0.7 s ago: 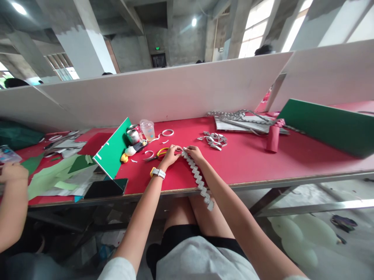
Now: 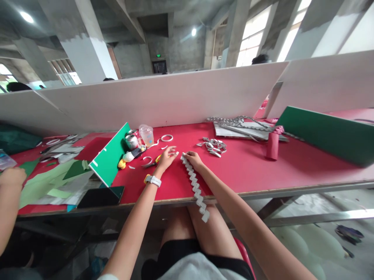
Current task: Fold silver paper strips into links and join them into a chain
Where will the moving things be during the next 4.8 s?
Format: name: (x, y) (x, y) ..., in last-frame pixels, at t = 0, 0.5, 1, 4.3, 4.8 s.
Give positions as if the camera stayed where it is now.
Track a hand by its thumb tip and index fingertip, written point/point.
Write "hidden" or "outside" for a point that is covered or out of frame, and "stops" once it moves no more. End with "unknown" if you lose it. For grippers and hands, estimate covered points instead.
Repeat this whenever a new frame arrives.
silver zigzag paper chain: (195, 186) (207, 180) (201, 169) hidden hidden
left hand: (175, 152)/(173, 147) (155, 135)/(137, 133) (156, 131)/(140, 125) unknown

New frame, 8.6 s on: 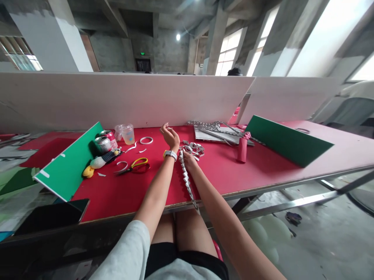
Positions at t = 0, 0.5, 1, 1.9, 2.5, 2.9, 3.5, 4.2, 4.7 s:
silver zigzag paper chain: hidden hidden (181, 179) (138, 129) (140, 156) (145, 154) (146, 155) (140, 159) (140, 160)
folded silver paper link: hidden hidden hidden (180, 145) (181, 146) (171, 148) (168, 154) (170, 154) (173, 153)
left hand: (182, 129)/(178, 125) (178, 138)/(180, 134) (176, 153)/(173, 153) (147, 130)/(143, 124) (161, 152)/(162, 145) (166, 151)/(164, 146) (163, 150)/(163, 143) (165, 154)/(160, 140) (161, 155)/(161, 143)

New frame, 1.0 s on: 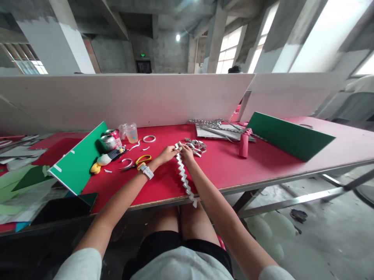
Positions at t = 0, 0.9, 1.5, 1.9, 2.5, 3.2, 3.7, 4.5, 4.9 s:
silver zigzag paper chain: (183, 174) (142, 126) (144, 153) (149, 150) (149, 152) (144, 156) stops
folded silver paper link: hidden (182, 142) (183, 143) (174, 144) (171, 150) stops
left hand: (179, 149)/(175, 149) (150, 127)/(146, 121) (164, 149)/(164, 142) (169, 147)/(167, 142) (166, 146)/(166, 140) (168, 150)/(163, 137) (164, 151)/(164, 140) (168, 148)/(162, 138) (165, 148)/(165, 138)
right hand: (177, 143)/(177, 147) (183, 144)/(180, 143) (186, 144)/(184, 141) (174, 144)/(173, 139) (169, 150)/(167, 144) (176, 149)/(174, 143) (175, 146)/(177, 147) (174, 148)/(175, 145) (173, 149)/(174, 147)

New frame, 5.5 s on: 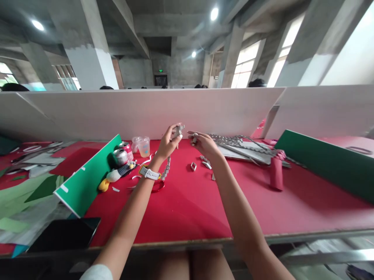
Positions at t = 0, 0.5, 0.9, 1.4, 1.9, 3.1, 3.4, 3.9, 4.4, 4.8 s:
silver zigzag paper chain: (169, 159) (169, 156) (170, 155) (173, 154) (173, 154) (174, 152) (173, 154) (173, 156) (165, 173) (172, 174)
folded silver paper link: (193, 137) (190, 128) (190, 130) (186, 130) (192, 130) (194, 134) (193, 134) (193, 135) (183, 152) (184, 169)
left hand: (180, 136)/(180, 125) (180, 132)/(180, 126) (180, 131)/(182, 128) (181, 130)/(179, 128) (182, 130)/(180, 127) (186, 136)/(185, 129) (186, 136)/(185, 129) (186, 137)/(184, 131) (179, 153)/(179, 148) (183, 168)/(182, 162)
right hand: (192, 134)/(190, 132) (190, 123)/(191, 125) (190, 125)/(192, 129) (186, 129)/(188, 128) (187, 128)/(191, 123) (188, 130)/(190, 125) (188, 131)/(190, 125) (189, 134)/(191, 127) (183, 153)/(185, 144) (184, 170)/(185, 162)

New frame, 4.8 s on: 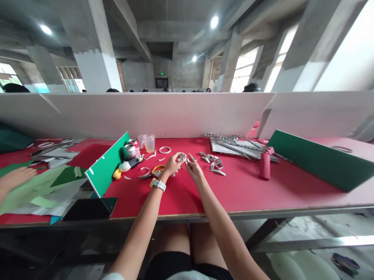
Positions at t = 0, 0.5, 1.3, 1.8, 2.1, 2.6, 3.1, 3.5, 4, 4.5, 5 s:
right hand: (187, 160)/(188, 154) (183, 162)/(185, 160) (184, 159)/(185, 159) (185, 160)/(186, 160) (185, 158)/(185, 159) (184, 158)/(185, 160) (186, 160)/(186, 160) (187, 159)/(186, 155) (184, 160)/(183, 158) stops

